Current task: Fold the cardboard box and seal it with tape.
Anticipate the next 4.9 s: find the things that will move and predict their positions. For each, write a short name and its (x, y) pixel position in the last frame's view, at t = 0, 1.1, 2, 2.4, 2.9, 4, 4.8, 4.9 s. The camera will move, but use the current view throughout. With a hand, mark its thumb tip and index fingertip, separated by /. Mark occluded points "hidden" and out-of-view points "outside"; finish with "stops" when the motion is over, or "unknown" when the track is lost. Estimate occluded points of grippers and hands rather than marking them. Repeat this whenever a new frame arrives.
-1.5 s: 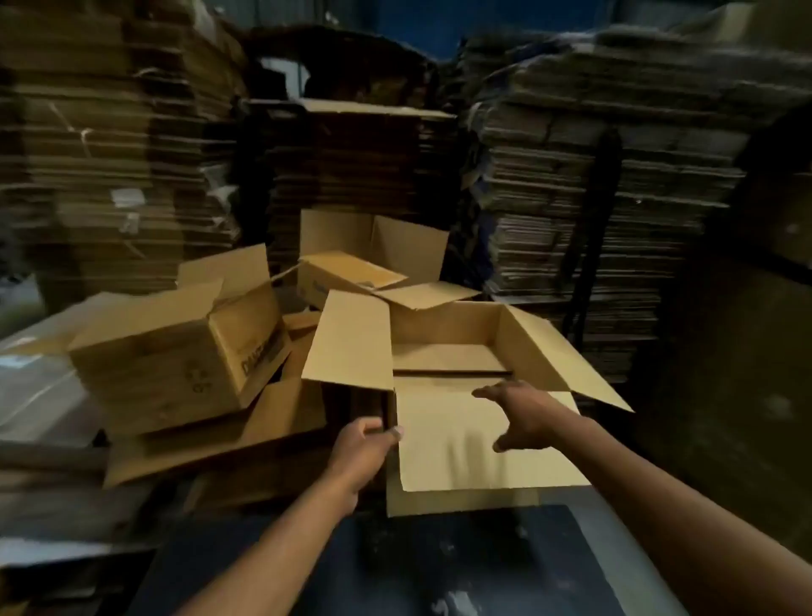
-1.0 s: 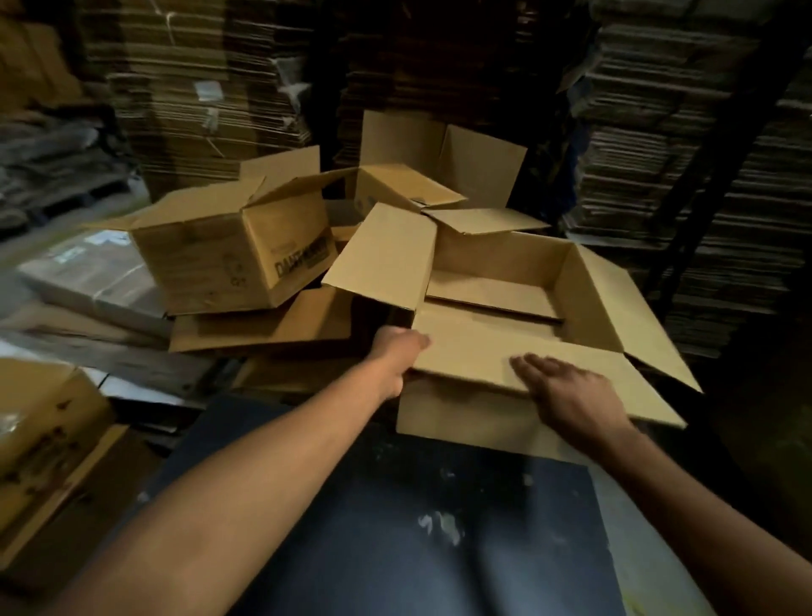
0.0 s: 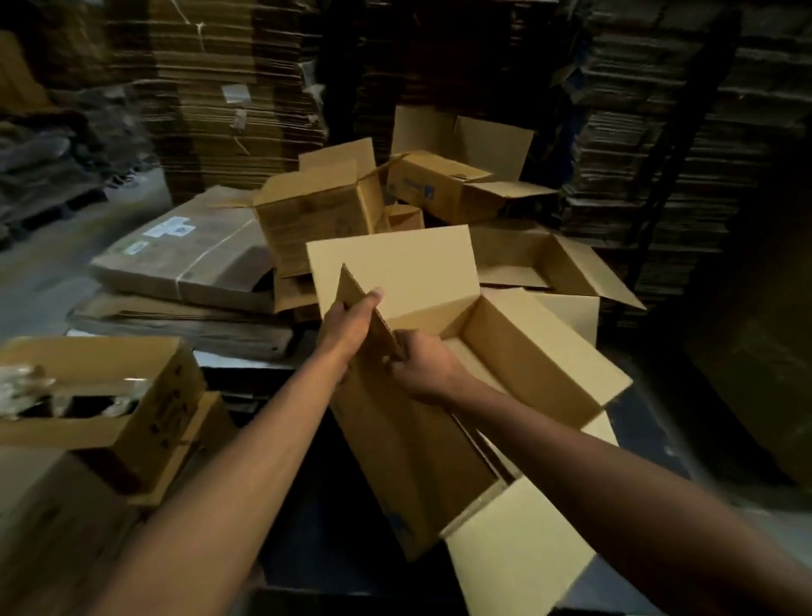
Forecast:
brown cardboard box: (469, 406) (460, 442) (444, 432) (449, 440) (471, 447) (485, 429) (507, 440) (521, 432)
left hand: (378, 284)/(371, 299) (426, 367)/(387, 349) (414, 483)/(410, 469) (414, 483)/(409, 478) (475, 450)/(446, 462) (455, 428)/(419, 340) (507, 440)/(491, 426) (531, 428)/(507, 406)
right hand: (387, 361)/(387, 361) (579, 430)/(593, 457) outside/(563, 493) outside/(549, 531) (599, 451)/(605, 463) (572, 299)/(546, 319) (587, 390)/(589, 392) (606, 381)/(603, 385)

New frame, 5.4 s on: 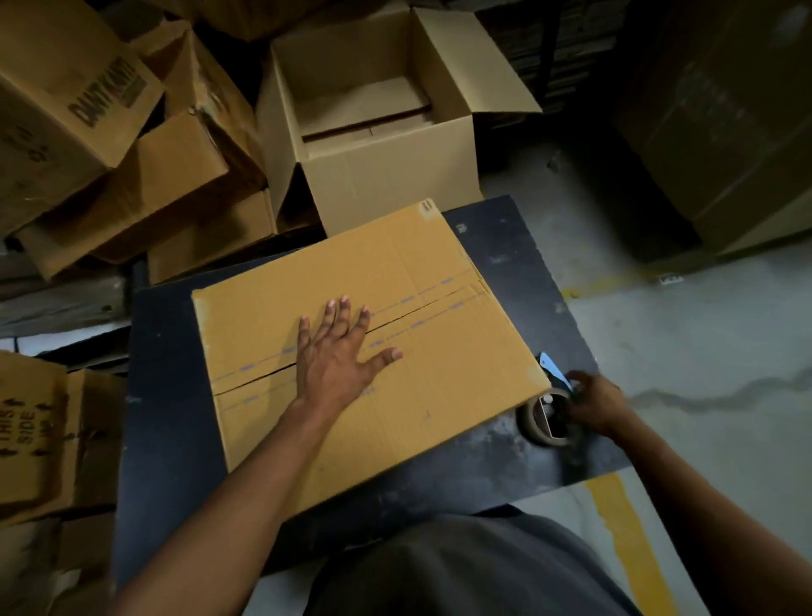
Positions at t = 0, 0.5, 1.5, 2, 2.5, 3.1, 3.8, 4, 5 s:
brown cardboard box: (365, 356) (383, 357) (412, 377) stops
blue tape dispenser with tape roll: (553, 406) (552, 281) (351, 330) (304, 354) (286, 345) (299, 372) (282, 380) (284, 380) (390, 351)
left hand: (396, 347)/(362, 305) (398, 340)/(380, 311) (267, 335)/(297, 350) (242, 339)/(276, 356) (190, 377)/(203, 381) (216, 398)/(225, 406) (268, 419)/(276, 446) (222, 391)/(218, 373) (337, 425)/(276, 362)
right hand: (565, 412)/(569, 387) (559, 280)/(567, 262) (360, 353)/(349, 295) (311, 384)/(297, 319) (312, 369)/(270, 312) (320, 388)/(283, 344) (306, 398)/(281, 359) (306, 395)/(285, 358) (419, 357)/(363, 335)

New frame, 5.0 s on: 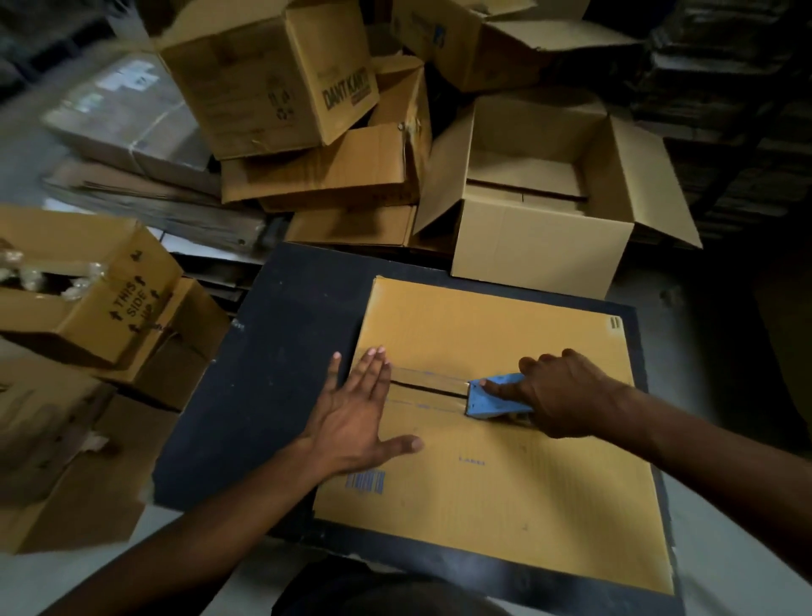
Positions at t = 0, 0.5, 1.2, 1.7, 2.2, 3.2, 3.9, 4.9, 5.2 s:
brown cardboard box: (488, 425) (444, 413) (418, 418) (411, 424) (401, 422) (393, 422) (428, 424) (439, 432) (438, 425)
blue tape dispenser with tape roll: (499, 398) (451, 390) (467, 418) (498, 422) (504, 427) (647, 460) (646, 440) (651, 480) (651, 480)
left hand: (422, 438)/(389, 356) (414, 440)/(394, 370) (372, 442)/(364, 379) (401, 457)/(383, 376) (506, 488)/(472, 399) (562, 485)/(516, 415) (585, 494)/(575, 430) (599, 396)/(580, 365) (584, 392)/(569, 373)
right hand: (517, 416)/(476, 371) (464, 406)/(430, 378) (491, 431)/(445, 394) (507, 435)/(473, 400) (522, 443)/(512, 412) (686, 484)/(629, 448) (603, 468)/(598, 444) (643, 416)/(627, 402) (561, 422)/(550, 414)

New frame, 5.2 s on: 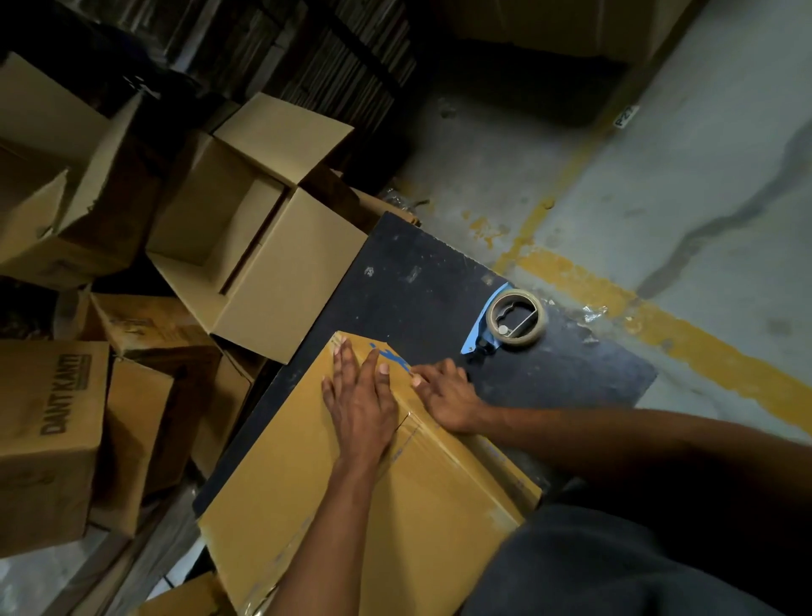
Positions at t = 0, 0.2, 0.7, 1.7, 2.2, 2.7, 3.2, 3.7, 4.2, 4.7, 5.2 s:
brown cardboard box: (368, 495) (368, 492) (346, 533) outside (274, 566) (281, 541) (311, 510) (318, 510) (311, 517) stops
blue tape dispenser with tape roll: (510, 319) (510, 319) (510, 319) (510, 319) (510, 319) (510, 319) (510, 319) (503, 331) (450, 372) (351, 529) outside
left hand: (378, 366)/(374, 351) (377, 366)/(374, 350) (349, 407)/(337, 384) outside (229, 548)/(222, 514) (273, 482)/(239, 453) (439, 488)/(390, 442) (407, 446)/(379, 427) (345, 446)/(402, 428) (280, 593)/(318, 560) outside
right hand: (415, 379)/(417, 371) (400, 361)/(405, 365) (369, 403)/(356, 395) outside/(232, 578) (284, 551)/(275, 501) (351, 440)/(359, 367) (406, 410)/(437, 386) (498, 326)/(484, 310) (446, 369)/(452, 352) (377, 540)/(320, 516) outside

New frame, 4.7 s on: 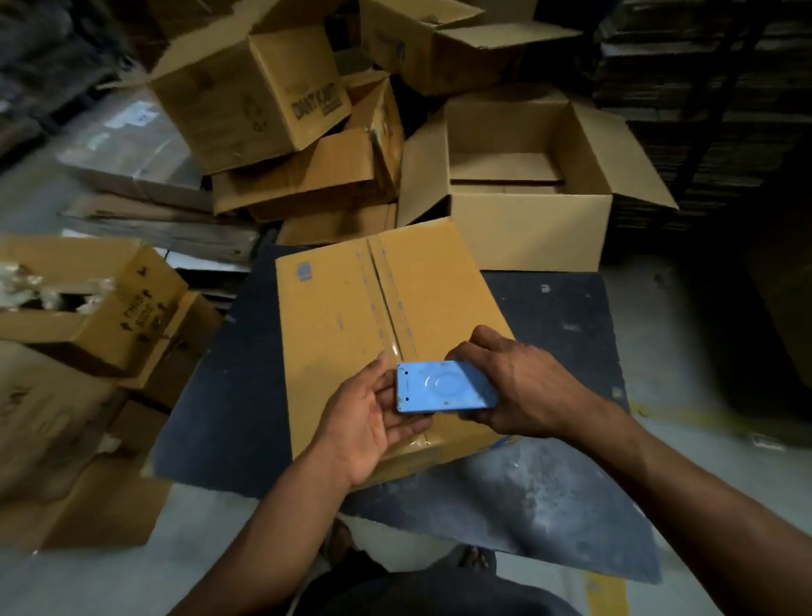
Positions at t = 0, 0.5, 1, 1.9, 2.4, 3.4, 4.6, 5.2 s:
blue tape dispenser with tape roll: (447, 387) (349, 442) (391, 444) (380, 453) (377, 458) (500, 424) (537, 408) (555, 406)
left hand: (391, 357)/(415, 374) (289, 443)/(303, 438) (256, 464)/(269, 478) (296, 478)/(295, 505) (346, 485)/(325, 447) (327, 478)/(342, 448) (371, 467)/(389, 430) (480, 471)/(489, 408)
right hand: (465, 412)/(449, 357) (381, 470)/(346, 405) (418, 472)/(389, 420) (400, 487)/(362, 413) (417, 487)/(337, 438) (538, 425)/(470, 411) (572, 406)/(501, 392) (597, 410)/(528, 389)

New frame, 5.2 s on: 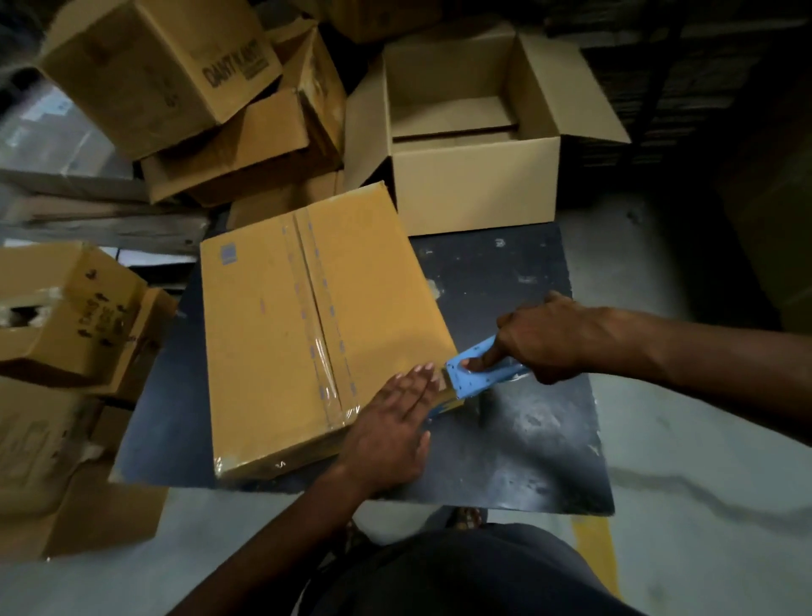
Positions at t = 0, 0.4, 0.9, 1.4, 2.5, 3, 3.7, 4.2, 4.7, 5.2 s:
brown cardboard box: (324, 337) (327, 334) (335, 336) (347, 327) (325, 337) (316, 336) (311, 338) (314, 343) (305, 331) (314, 326)
blue tape dispenser with tape roll: (485, 367) (530, 359) (505, 373) (549, 388) (533, 387) stops
left hand: (426, 437)/(430, 376) (432, 442)/(432, 377) (469, 415)/(466, 368) (486, 415)/(464, 378) (469, 361)/(467, 365) (471, 362)/(466, 368) (470, 357)/(471, 362) (468, 356)/(464, 361) (423, 356)/(438, 343) (303, 385)/(325, 372)
right hand: (526, 365)/(458, 353) (573, 357)/(507, 346) (510, 363)/(499, 356) (541, 377)/(537, 362) (460, 415)/(475, 374) (411, 430)/(455, 391) (462, 379)/(466, 370) (441, 382)/(469, 358) (395, 388)/(460, 340) (358, 395)/(450, 348)

